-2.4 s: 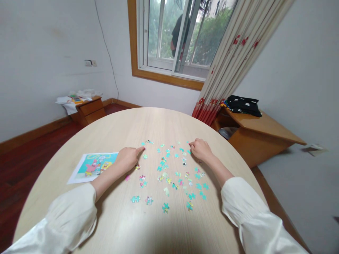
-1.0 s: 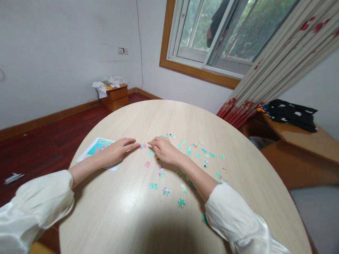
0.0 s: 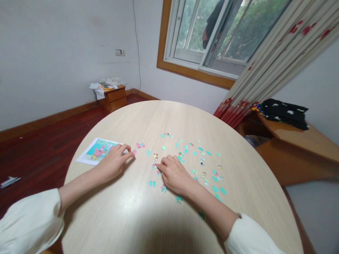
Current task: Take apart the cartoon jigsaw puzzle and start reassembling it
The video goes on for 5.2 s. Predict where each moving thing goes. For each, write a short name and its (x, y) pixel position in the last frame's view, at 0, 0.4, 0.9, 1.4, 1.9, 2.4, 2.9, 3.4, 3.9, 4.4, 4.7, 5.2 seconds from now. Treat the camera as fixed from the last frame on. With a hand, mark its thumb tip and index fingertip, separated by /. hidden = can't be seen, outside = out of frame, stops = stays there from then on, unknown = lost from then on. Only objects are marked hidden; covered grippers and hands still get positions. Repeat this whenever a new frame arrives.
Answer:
pink and white puzzle piece: (155, 166) (140, 154) stops
pink, white and teal puzzle piece: (164, 188) (164, 188) (164, 188) (164, 188) (164, 188) (164, 188) (164, 188) (164, 188) (162, 186) (135, 160) stops
teal patterned puzzle piece: (152, 183) (152, 183) (152, 183) (152, 183) (152, 183) (152, 183) (152, 183) (152, 183) (150, 185) (147, 193) (149, 191) (151, 187)
teal puzzle piece: (148, 153) (148, 153) (148, 153) (148, 153) (149, 153) (151, 158) (153, 164) stops
yellow and black puzzle piece: (155, 156) (155, 156) (155, 156) (155, 156) (155, 156) (159, 157) (159, 161) stops
left hand: (122, 157)/(134, 158) (120, 159)/(129, 162) (149, 173)/(160, 173) (133, 159)/(141, 157) (140, 158)/(148, 156) (144, 164)/(150, 163) (145, 172)/(150, 170) (142, 183)/(150, 183) (143, 193)/(153, 190) (132, 210)/(151, 201) (133, 207)/(152, 199) (136, 196)/(149, 192)
right hand: (161, 169)/(158, 171) (151, 155)/(146, 156) (185, 178)/(175, 175) (182, 181)/(172, 180) (185, 181)/(174, 177) (165, 168)/(158, 161) (164, 174)/(157, 164) (179, 185)/(169, 183) (172, 196)/(162, 190) (142, 169)/(138, 165) (164, 164)/(155, 159) (201, 197)/(185, 191)

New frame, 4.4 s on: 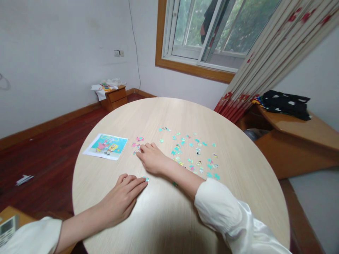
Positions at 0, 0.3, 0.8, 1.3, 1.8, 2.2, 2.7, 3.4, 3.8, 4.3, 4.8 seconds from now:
teal patterned puzzle piece: (147, 179) (148, 178) (150, 174) (158, 172) (161, 177) (161, 177) (161, 177) (161, 177) (163, 178) (163, 187) (162, 197)
teal and yellow puzzle piece: (194, 193) (194, 193) (194, 193) (194, 193) (194, 193) (194, 193) (194, 193) (194, 193) (194, 193) (194, 193) (173, 181)
teal puzzle piece: (152, 157) (152, 157) (152, 157) (152, 157) (152, 157) (152, 157) (152, 157) (157, 176) (156, 178) (154, 181) (153, 184)
yellow puzzle piece: hidden hidden (181, 164) (182, 165) (179, 165) (172, 162) (161, 158) stops
left hand: (133, 193)/(150, 185) (134, 191)/(151, 184) (137, 181)/(149, 179) (146, 183)/(159, 177) (157, 171)/(168, 165) (154, 159)/(162, 157) (141, 158)/(151, 156) (143, 178)/(156, 179) (147, 184)/(166, 177) (170, 205)/(179, 189) (148, 179)/(151, 171)
right hand: (142, 158)/(138, 156) (161, 153)/(153, 149) (195, 181)/(181, 177) (194, 178)/(182, 172) (188, 171)/(179, 170) (179, 167)/(173, 167) (169, 163)/(164, 160) (184, 166)/(175, 161) (206, 194)/(192, 186) (215, 205)/(199, 195) (186, 191)/(179, 189)

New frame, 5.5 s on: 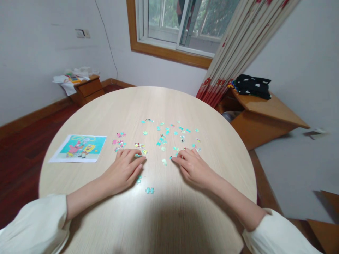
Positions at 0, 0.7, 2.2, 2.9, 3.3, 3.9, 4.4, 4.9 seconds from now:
left hand: (139, 165)/(145, 161) (129, 167)/(134, 164) (143, 152)/(149, 149) (137, 141)/(144, 136) (135, 139)/(141, 134) (134, 144)/(142, 142) (141, 142)/(146, 142) (140, 141)/(146, 139)
right hand: (180, 161)/(173, 162) (165, 153)/(159, 151) (173, 144)/(167, 146) (170, 139)/(167, 141) (154, 134)/(154, 136) (154, 133)/(153, 135) (157, 123)/(155, 125) (157, 131)/(153, 133)

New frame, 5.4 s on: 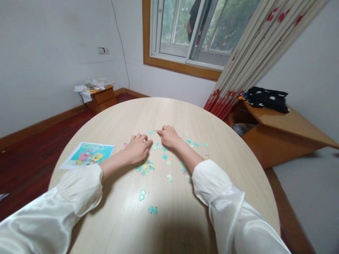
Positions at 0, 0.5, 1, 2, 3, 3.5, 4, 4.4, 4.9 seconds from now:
teal patterned puzzle piece: (153, 210) (153, 210) (153, 210) (153, 210) (153, 210) (153, 210) (153, 210) (152, 202) hidden
teal puzzle piece: (142, 195) (142, 195) (142, 195) (142, 195) (142, 195) (142, 195) (144, 194) (152, 192) hidden
white and brown puzzle piece: (156, 131) (159, 134) (157, 154) hidden hidden hidden hidden hidden hidden
pale green puzzle piece: (169, 178) (169, 178) hidden hidden (167, 170) (163, 177) stops
left hand: (148, 147)/(152, 145) (153, 153)/(158, 147) (148, 148)/(154, 147) (155, 158)/(159, 155) (160, 181)/(167, 176) (137, 182)/(142, 188) (127, 205)/(143, 197) (137, 210)/(154, 198) (142, 214)/(162, 204)
right hand: (162, 134)/(158, 135) (166, 138)/(161, 136) (163, 158)/(160, 159) (171, 173)/(168, 160) (191, 166)/(186, 156) (179, 195)/(174, 181) (168, 215)/(160, 201) (162, 222)/(155, 203) (203, 189)/(196, 177)

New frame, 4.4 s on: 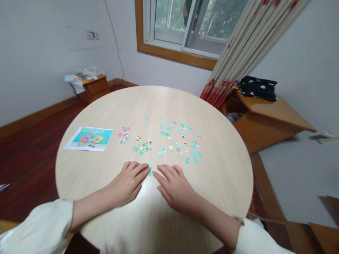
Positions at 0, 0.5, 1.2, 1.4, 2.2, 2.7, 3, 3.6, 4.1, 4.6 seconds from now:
left hand: (138, 179)/(152, 171) (142, 182)/(159, 174) (137, 180)/(150, 178) (134, 180)/(148, 176) (134, 179)/(147, 176) (131, 185)/(142, 184) (137, 176)/(146, 177) (154, 168)/(158, 167) (155, 161)/(162, 153) (154, 167)/(161, 159)
right hand: (159, 186)/(153, 174) (194, 162)/(189, 154) (187, 145)/(183, 145) (192, 147)/(187, 147) (196, 178)/(189, 175) (151, 162)/(145, 157) (191, 151)/(182, 148) (194, 154)/(185, 151) (184, 143)/(180, 145) (169, 151)/(164, 153)

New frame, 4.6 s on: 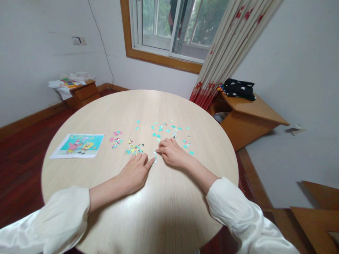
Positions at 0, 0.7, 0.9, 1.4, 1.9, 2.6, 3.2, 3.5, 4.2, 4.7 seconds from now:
puzzle piece with black spot: (175, 136) (175, 136) (175, 136) (175, 136) (173, 137) (172, 136) (170, 154) (165, 156) stops
left hand: (147, 169)/(154, 160) (162, 173)/(161, 157) (167, 169)/(164, 154) (159, 160)/(158, 150) (144, 164)/(147, 158) (145, 162)/(143, 167) (143, 168)/(142, 172) (143, 170)/(144, 173) (128, 175)/(135, 175) (118, 192)/(130, 184)
right hand: (161, 152)/(156, 154) (177, 155)/(166, 147) (182, 153)/(172, 146) (179, 136)/(173, 136) (179, 142)/(170, 142) (180, 139)/(172, 138) (175, 155)/(170, 156) (191, 152)/(181, 148) (202, 153)/(191, 146) (218, 162)/(208, 158)

